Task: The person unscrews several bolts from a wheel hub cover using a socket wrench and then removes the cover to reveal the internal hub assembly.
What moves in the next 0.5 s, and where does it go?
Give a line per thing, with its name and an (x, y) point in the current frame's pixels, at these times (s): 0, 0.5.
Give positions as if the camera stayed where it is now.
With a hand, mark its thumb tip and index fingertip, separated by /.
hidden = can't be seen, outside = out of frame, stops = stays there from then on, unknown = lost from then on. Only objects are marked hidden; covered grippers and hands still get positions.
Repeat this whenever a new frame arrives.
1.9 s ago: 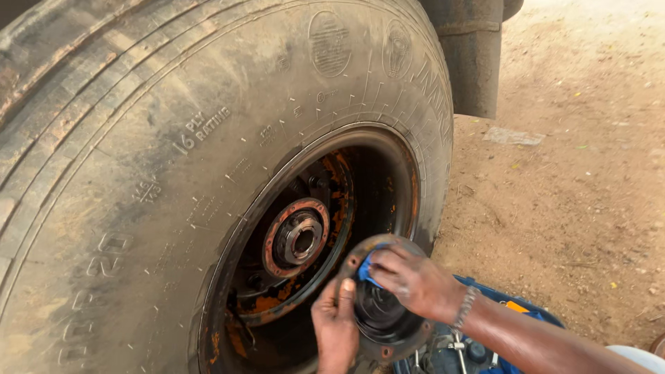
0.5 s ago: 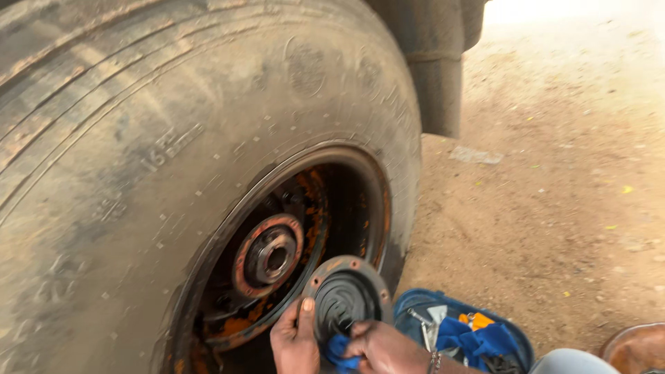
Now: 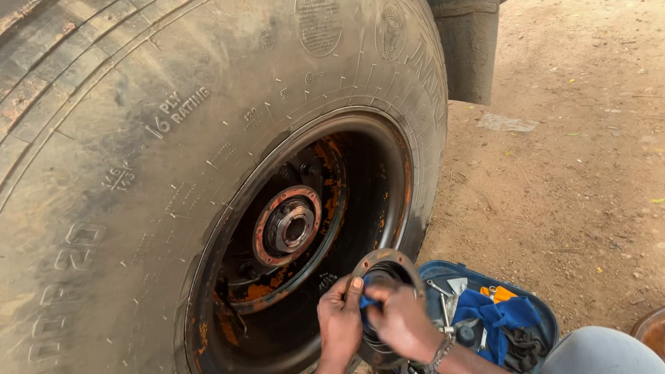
small blue cloth: (369, 296) (399, 311)
left hand: (358, 282)/(364, 277) (338, 276)/(349, 276)
right hand: (373, 314)/(368, 303) (414, 309)/(412, 307)

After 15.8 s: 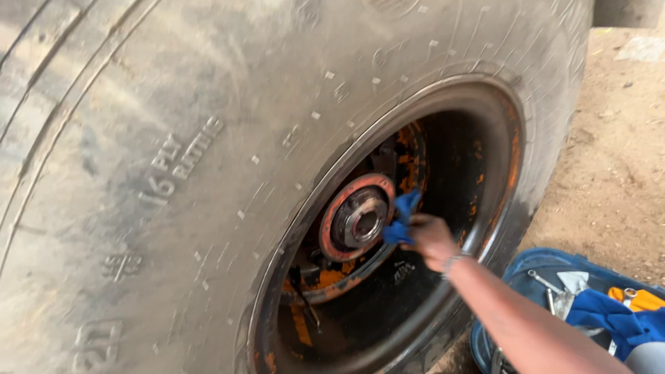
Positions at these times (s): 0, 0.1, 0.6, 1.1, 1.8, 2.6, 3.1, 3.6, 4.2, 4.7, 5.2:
round metal hub cover: hidden hidden outside outside outside (390, 340) (378, 331) (392, 346) (400, 321) (423, 364) (422, 373)
small blue cloth: (402, 219) (429, 244) hidden hidden hidden (514, 286) (514, 286) (504, 297) (467, 241) (353, 362) (373, 371)
left hand: (386, 365)/(386, 344) (391, 367)/(391, 347) (390, 367)/(388, 349) outside outside (316, 345)/(334, 339) (308, 338)/(328, 331) (306, 328)/(329, 322) (319, 321)/(363, 309) (357, 367)/(352, 335) outside/(356, 347)
right hand: (407, 234)/(403, 226) (429, 253)/(427, 244) (510, 289)/(501, 289) (615, 372)/(533, 373) (625, 321)/(534, 319) (498, 329)/(493, 313) (500, 332)/(501, 324) (517, 311)/(510, 305) (490, 235)/(479, 224) (372, 365)/(360, 357) outside

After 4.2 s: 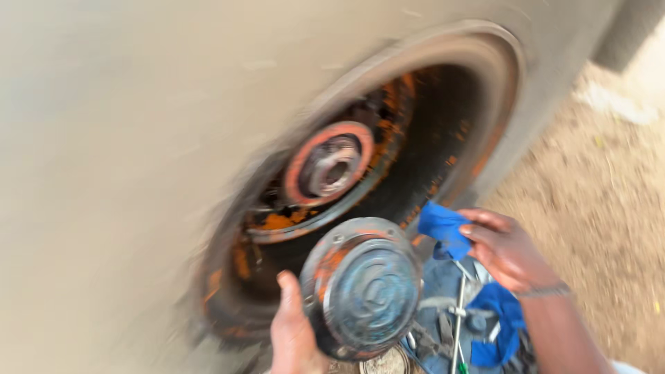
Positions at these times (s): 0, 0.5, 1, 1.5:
round metal hub cover: (364, 288) (374, 333) (369, 342) (369, 346)
small blue cloth: (445, 229) (343, 304) (361, 318) (379, 303)
left hand: (281, 271)/(327, 269) (305, 326)/(308, 294) (310, 338)/(309, 306) (316, 333)/(322, 316)
right hand: (464, 230)/(455, 218) (349, 315)/(338, 306) (374, 341)/(353, 329) (404, 333)/(374, 316)

